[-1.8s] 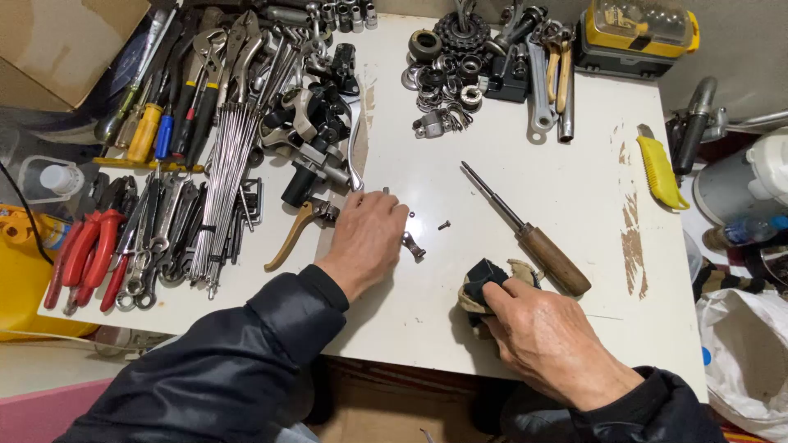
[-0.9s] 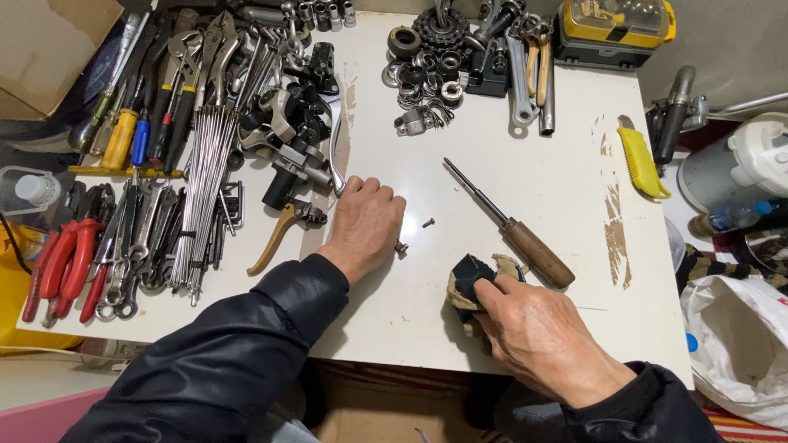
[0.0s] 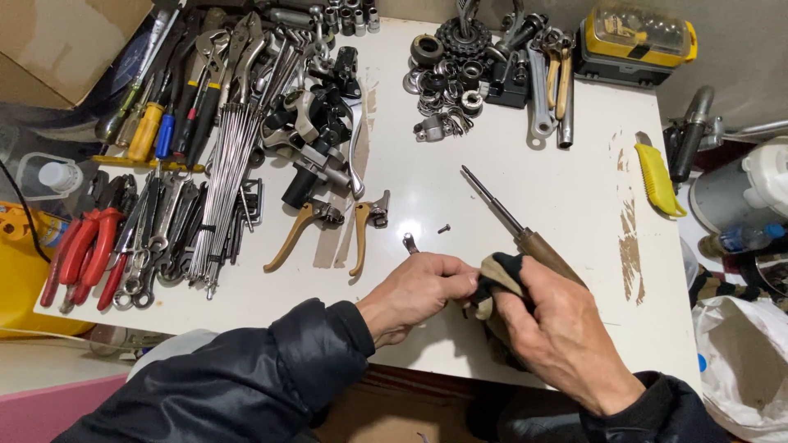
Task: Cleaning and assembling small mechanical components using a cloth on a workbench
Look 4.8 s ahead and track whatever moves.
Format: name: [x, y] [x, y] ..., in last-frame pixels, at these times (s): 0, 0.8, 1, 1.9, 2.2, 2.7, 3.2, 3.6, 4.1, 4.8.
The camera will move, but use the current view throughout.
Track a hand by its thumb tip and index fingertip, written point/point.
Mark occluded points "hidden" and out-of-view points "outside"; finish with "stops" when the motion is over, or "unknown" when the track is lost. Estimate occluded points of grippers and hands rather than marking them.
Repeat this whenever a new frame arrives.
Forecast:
black and tan cloth: [497, 293] [499, 307] [499, 308] [488, 308] [492, 299] stops
left hand: [477, 284]/[481, 292] [484, 282]/[487, 282] [486, 280]/[489, 280] [485, 272]/[486, 276] [473, 258]/[483, 263] [481, 269]/[481, 283] [477, 269]/[470, 278] [476, 272]/[475, 279] [479, 275]/[482, 281] [486, 275]/[479, 286]
right hand: [505, 294]/[506, 298] [506, 295]/[498, 285] [504, 282]/[492, 267] [497, 276]/[486, 264] [509, 261]/[503, 243] [504, 262]/[497, 255] [499, 267]/[494, 257] [504, 284]/[494, 261] [504, 277]/[500, 261] [508, 289]/[500, 270]

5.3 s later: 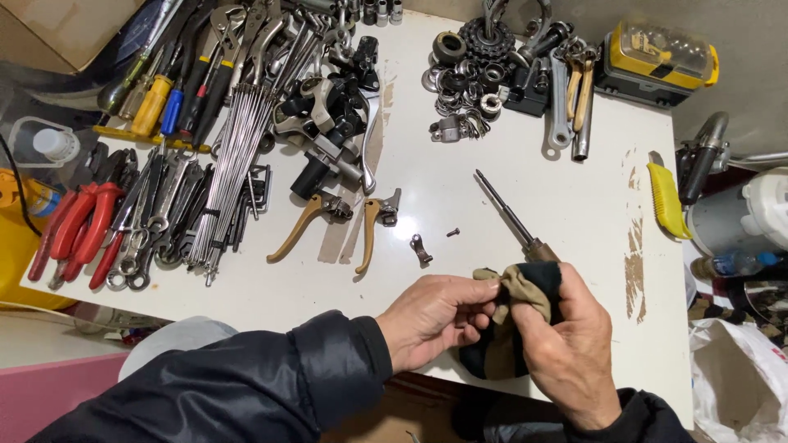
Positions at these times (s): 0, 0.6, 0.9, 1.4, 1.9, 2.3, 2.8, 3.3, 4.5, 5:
right hand: [526, 306]/[515, 282] [520, 302]/[516, 287] [515, 302]/[516, 264] [519, 295]/[522, 264] [520, 295]/[523, 268] [516, 301]/[512, 276] [518, 304]/[511, 277] [517, 307]/[515, 283] [523, 303]/[522, 284] [523, 301]/[521, 273]

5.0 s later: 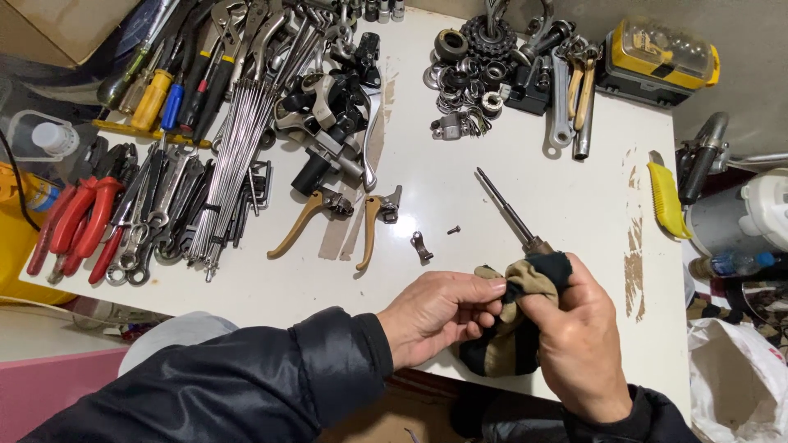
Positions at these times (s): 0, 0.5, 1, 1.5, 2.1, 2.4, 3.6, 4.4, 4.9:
black and tan cloth: [510, 313] [511, 315] [512, 326] [481, 315] [488, 319] [488, 317] [498, 324] [495, 326] [508, 317]
small curved metal clamp: [422, 247] [422, 247] [422, 247] [422, 247] [422, 247] [428, 246] hidden hidden [478, 287]
left hand: [504, 287]/[501, 295] [509, 290]/[504, 296] [450, 227]/[442, 235] [435, 216]/[425, 231] [426, 229]/[424, 232] [412, 230]/[407, 237] [495, 279]/[491, 294] [488, 296]/[490, 288] [475, 294]/[482, 274]
right hand: [522, 297]/[520, 270] [521, 295]/[522, 274] [545, 302]/[543, 288] [485, 357]/[478, 292] [504, 329]/[501, 288] [500, 327]/[498, 303] [512, 312]/[522, 311] [517, 309]/[511, 282] [520, 285]/[514, 257]

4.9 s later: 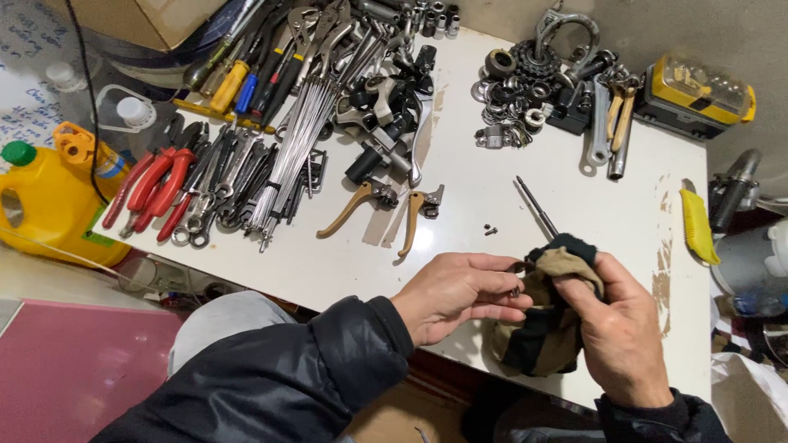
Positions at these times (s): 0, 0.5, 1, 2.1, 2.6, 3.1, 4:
black and tan cloth: [544, 308] [538, 307] [522, 316] [533, 315] [531, 306] [542, 300] [513, 312]
small curved metal clamp: [517, 278] [520, 260] hidden hidden hidden hidden hidden
left hand: [517, 281]/[520, 269] [514, 273]/[523, 257] [525, 288]/[530, 269] [535, 304]/[544, 277] [529, 271]/[535, 262] [527, 262]/[536, 262] [532, 273]/[547, 263]
right hand: [559, 278]/[554, 254] [540, 288]/[544, 254] [534, 288]/[548, 297] [539, 288]/[532, 271] [549, 283]/[548, 266] [571, 274]/[559, 253] [538, 289]/[543, 269]

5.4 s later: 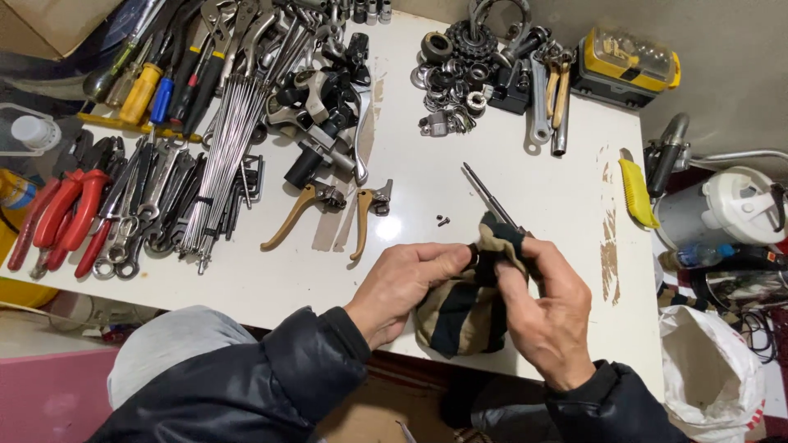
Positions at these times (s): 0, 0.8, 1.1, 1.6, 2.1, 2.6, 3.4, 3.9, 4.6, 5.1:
left hand: [467, 253]/[479, 250] [481, 277]/[491, 269] [472, 268]/[477, 242] [480, 277]/[487, 266] [479, 273]/[490, 266] [478, 270]/[489, 264] [479, 269]/[486, 273] [474, 261]/[483, 278] [466, 255]/[478, 270] [474, 261]/[486, 273]
right hand: [505, 263]/[497, 238] [498, 274]/[490, 276] [508, 265]/[503, 260] [496, 273]/[500, 278] [490, 275]/[479, 246] [484, 268]/[477, 249] [491, 263]/[479, 252] [492, 260]/[480, 260] [506, 250]/[507, 249] [488, 260]/[500, 276]

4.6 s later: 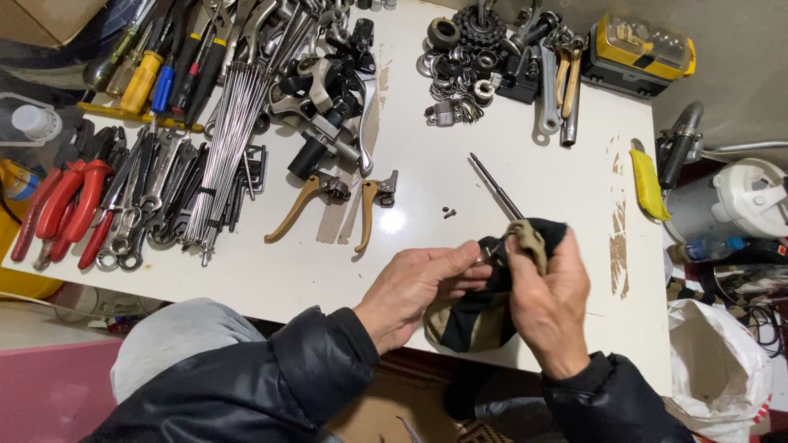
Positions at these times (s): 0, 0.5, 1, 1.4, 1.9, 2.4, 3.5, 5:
black and tan cloth: [490, 293] [481, 297] [479, 296] [482, 299] [498, 296] [502, 294] [487, 305] [480, 308]
left hand: [475, 248]/[486, 264] [483, 254]/[495, 267] [481, 243]/[493, 270] [472, 246]/[489, 245] [468, 250]/[479, 239] [492, 294]/[496, 252] [491, 278]/[491, 253] [488, 287]/[488, 278]
right hand: [516, 243]/[517, 243] [498, 253]/[510, 270] [488, 261]/[482, 244] [481, 268]/[480, 258] [511, 269]/[506, 246] [511, 279]/[499, 260] [497, 281]/[485, 278] [492, 280]/[498, 283]

